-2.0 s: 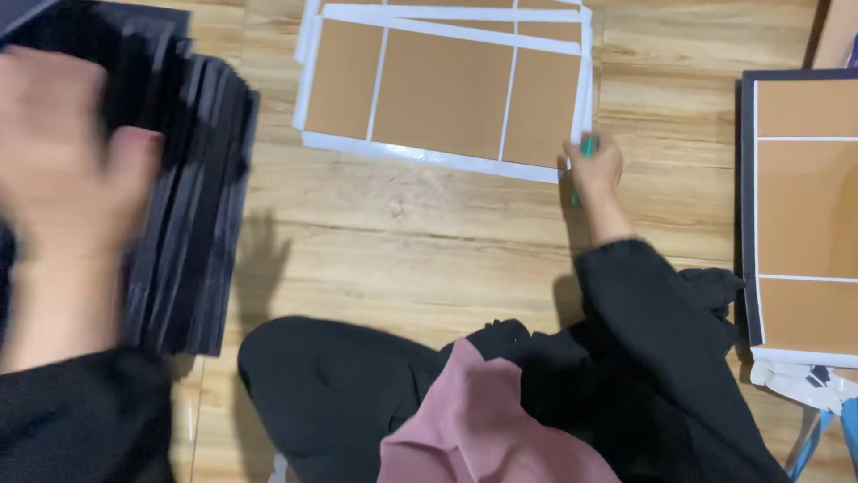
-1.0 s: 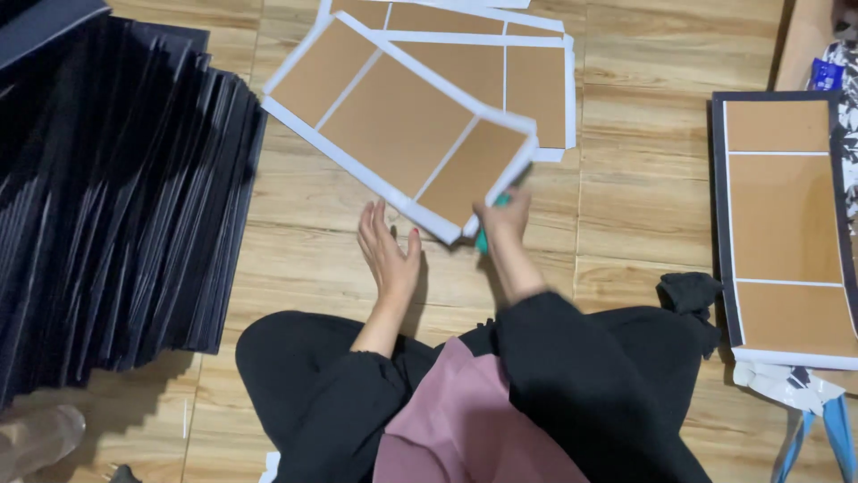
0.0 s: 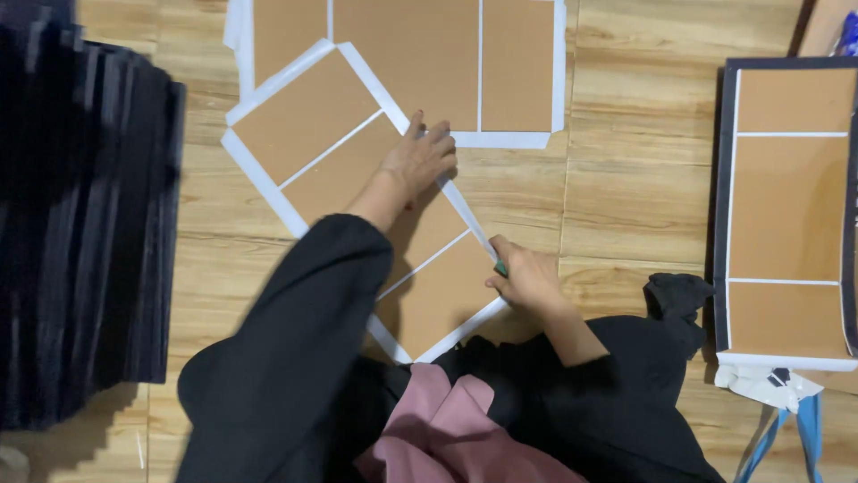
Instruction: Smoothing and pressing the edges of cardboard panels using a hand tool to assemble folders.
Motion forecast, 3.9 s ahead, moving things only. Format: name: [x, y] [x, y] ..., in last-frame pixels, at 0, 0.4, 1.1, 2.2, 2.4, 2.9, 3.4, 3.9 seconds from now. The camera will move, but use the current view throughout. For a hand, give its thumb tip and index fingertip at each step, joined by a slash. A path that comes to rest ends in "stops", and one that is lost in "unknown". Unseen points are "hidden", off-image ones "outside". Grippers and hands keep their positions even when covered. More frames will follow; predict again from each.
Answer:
green hand tool: [501, 268] [492, 290] [424, 194] [450, 230] [418, 204] [443, 250] [378, 202] [340, 96]
brown cardboard folder panel: [369, 201] [360, 207] [341, 211] [340, 206] [339, 208] [344, 229] [338, 231] [331, 229]
left hand: [422, 185]/[449, 165] [405, 217]/[425, 180] [399, 219]/[406, 185] [388, 211]/[398, 185] [385, 209]/[396, 174] [350, 181]/[351, 146] [332, 177]/[338, 150] [323, 169]/[327, 155]
right hand: [489, 286]/[491, 248] [476, 295]/[483, 256] [426, 203]/[423, 188] [464, 233]/[466, 227] [423, 204]/[424, 201] [445, 256]/[447, 244] [383, 210]/[387, 198] [342, 108]/[344, 95]

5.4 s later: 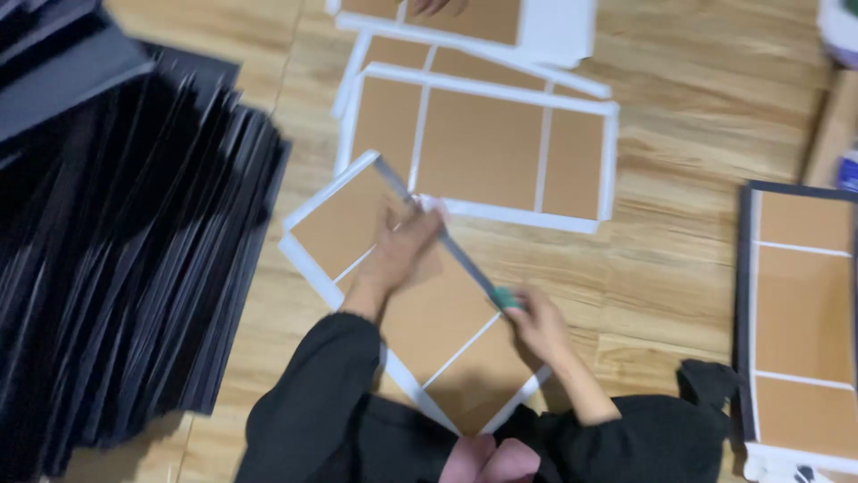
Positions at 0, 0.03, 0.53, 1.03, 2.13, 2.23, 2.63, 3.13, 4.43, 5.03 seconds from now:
green hand tool: [505, 299] [531, 300] [654, 374] [596, 347] [537, 296] [541, 303] [541, 320] [499, 276] [513, 313] [425, 244]
brown cardboard folder panel: [416, 295] [414, 293] [431, 298] [452, 197] [409, 296] [412, 294] [408, 292] [402, 289] [391, 299] [384, 301]
left hand: [434, 270]/[448, 220] [449, 289]/[460, 231] [470, 299]/[468, 289] [393, 190]/[346, 198] [456, 303]/[485, 256] [457, 306]/[478, 263] [459, 304]/[480, 272] [458, 305]/[470, 275] [400, 271]/[408, 241] [388, 263]/[394, 236]
right hand: [511, 308]/[513, 298] [531, 310]/[533, 299] [656, 377]/[666, 361] [619, 330]/[580, 305] [529, 318]/[535, 290] [532, 319]/[539, 295] [544, 326]/[535, 305] [504, 286]/[503, 270] [519, 315]/[515, 305] [432, 247]/[430, 240]

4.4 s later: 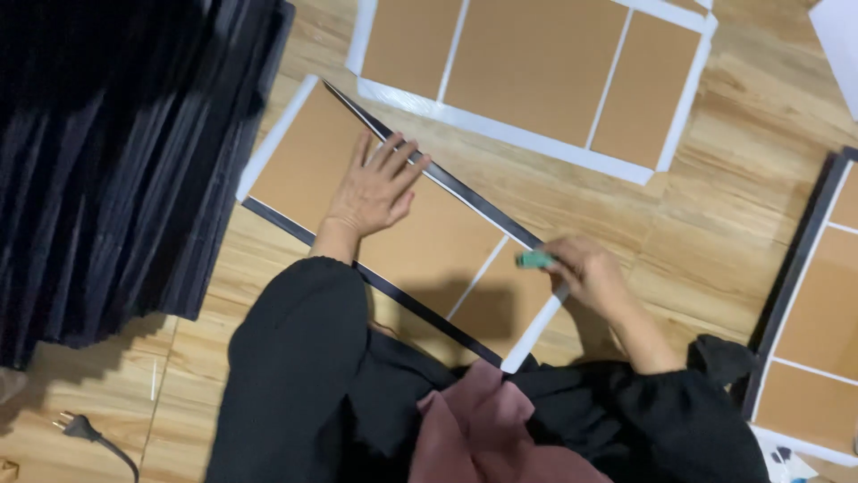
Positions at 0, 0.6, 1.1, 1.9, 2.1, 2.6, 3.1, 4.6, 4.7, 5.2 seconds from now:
green hand tool: [536, 260] [447, 166] [407, 123] [350, 80] [347, 114] [419, 154] [645, 327] [559, 173] [565, 196] [528, 305]
brown cardboard folder panel: [399, 225] [391, 226] [384, 224] [370, 221] [371, 221] [384, 225] [411, 233] [401, 225] [402, 221] [393, 222]
left hand: [414, 195]/[427, 160] [401, 183]/[411, 151] [369, 164]/[372, 134] [356, 161]/[355, 149] [358, 160]/[358, 151] [370, 160]/[368, 137] [464, 272]/[510, 207] [532, 282]/[553, 241] [533, 279]/[556, 236] [525, 268]/[553, 231]
right hand: [542, 263]/[540, 251] [454, 171]/[453, 162] [407, 130]/[413, 116] [358, 93]/[364, 80] [362, 126]/[361, 112] [434, 162]/[438, 154] [655, 325]/[655, 313] [560, 189]/[567, 172] [565, 211]/[572, 199] [529, 317]/[536, 300]

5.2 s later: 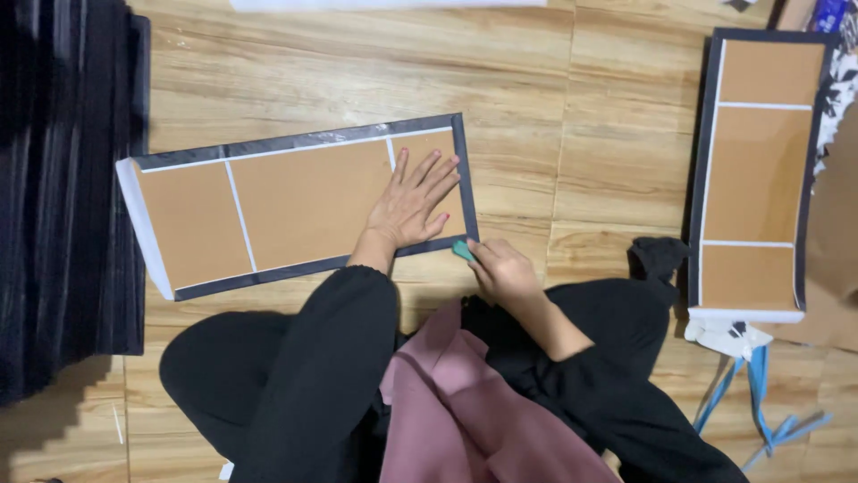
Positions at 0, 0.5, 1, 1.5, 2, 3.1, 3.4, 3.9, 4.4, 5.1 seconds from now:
green hand tool: [464, 252] [456, 186] [540, 254] [545, 251] [595, 243] [511, 171] [493, 187] [472, 246] [470, 159] [496, 154]
brown cardboard folder panel: [306, 205] [304, 205] [317, 216] [318, 214] [374, 120] [327, 212] stops
left hand: [448, 217]/[462, 174] [438, 206]/[446, 153] [445, 199]/[466, 189] [466, 183]/[471, 183] unknown
right hand: [467, 263]/[469, 245] [463, 197]/[464, 190] [542, 248]/[543, 230] [551, 249]/[548, 232] [634, 211]/[569, 213] [518, 176]/[504, 163] [490, 193]/[495, 180] [470, 248]/[475, 236] [469, 181]/[479, 181] [492, 160]/[498, 151]

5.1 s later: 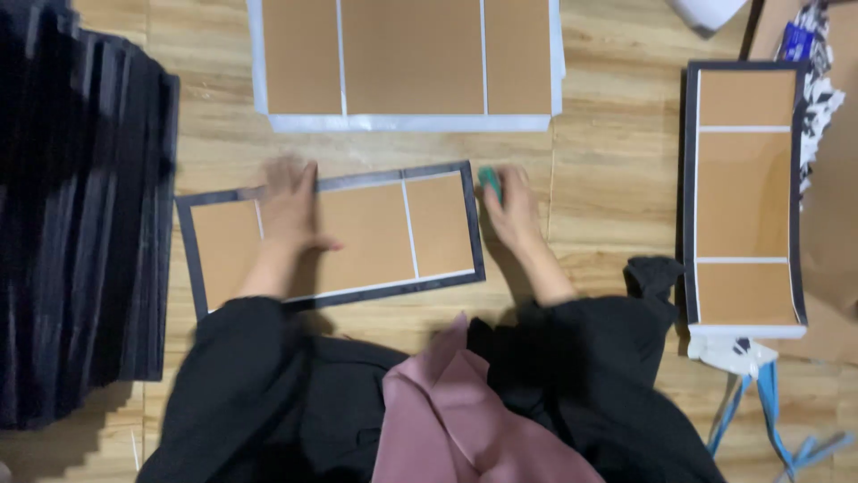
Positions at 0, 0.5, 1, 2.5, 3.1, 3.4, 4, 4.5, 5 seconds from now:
green hand tool: [491, 181] [471, 215] outside [488, 231] [470, 188] [436, 200] [494, 258] [403, 206] [316, 128]
brown cardboard folder panel: [335, 239] [348, 274] hidden hidden hidden hidden hidden hidden hidden
brown cardboard folder panel: [409, 56] [409, 56] [409, 56] [368, 228] [364, 229] [358, 230] [357, 226] [352, 229] [355, 238]
left hand: [336, 255]/[312, 163] [327, 265]/[325, 208] outside [393, 226]/[425, 165] [393, 229]/[407, 193] [394, 229]/[395, 183] [384, 226]/[381, 172] [375, 228]/[360, 163] [373, 226]/[353, 175]
right hand: [487, 187]/[492, 178] [471, 237]/[463, 201] outside [474, 257]/[484, 205] [467, 196]/[459, 170] [433, 205]/[427, 187] [498, 261]/[496, 252] [412, 211]/[410, 200] [323, 139]/[321, 123]

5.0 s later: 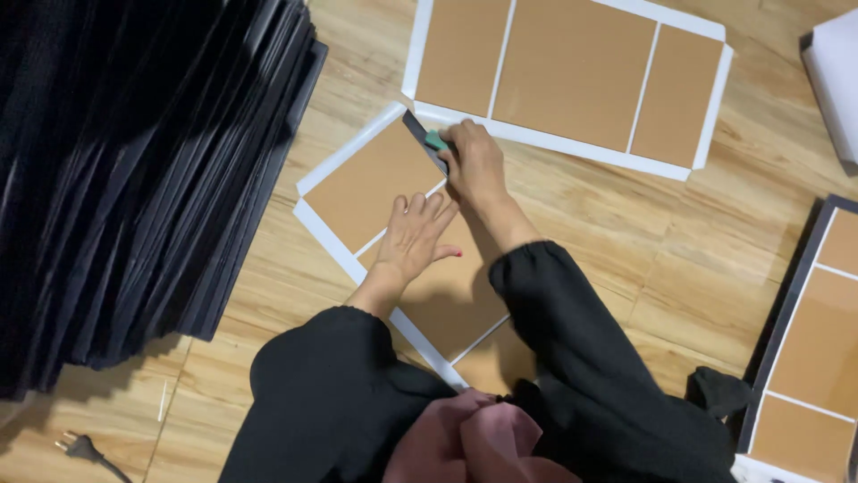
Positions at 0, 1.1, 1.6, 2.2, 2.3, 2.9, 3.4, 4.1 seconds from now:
green hand tool: [437, 142] [458, 185] [494, 240] [601, 351] [679, 337] [661, 347] [566, 291] [541, 246]
brown cardboard folder panel: [426, 255] [434, 256] [437, 258] [449, 259] [451, 260] [609, 238] [455, 262] [447, 245]
left hand: [459, 257]/[458, 201] [462, 256]/[444, 181] [455, 255]/[461, 181] [472, 295]/[515, 245] [474, 290]/[522, 235] [637, 212]/[611, 160] [496, 309]/[476, 240] [475, 273]/[505, 229]
right hand: [440, 154]/[445, 140] [461, 192]/[465, 185] [493, 245]/[501, 242] [606, 357]/[613, 345] [675, 342]/[683, 331] [677, 356]/[628, 287] [558, 313]/[567, 280] [540, 251]/[537, 236]

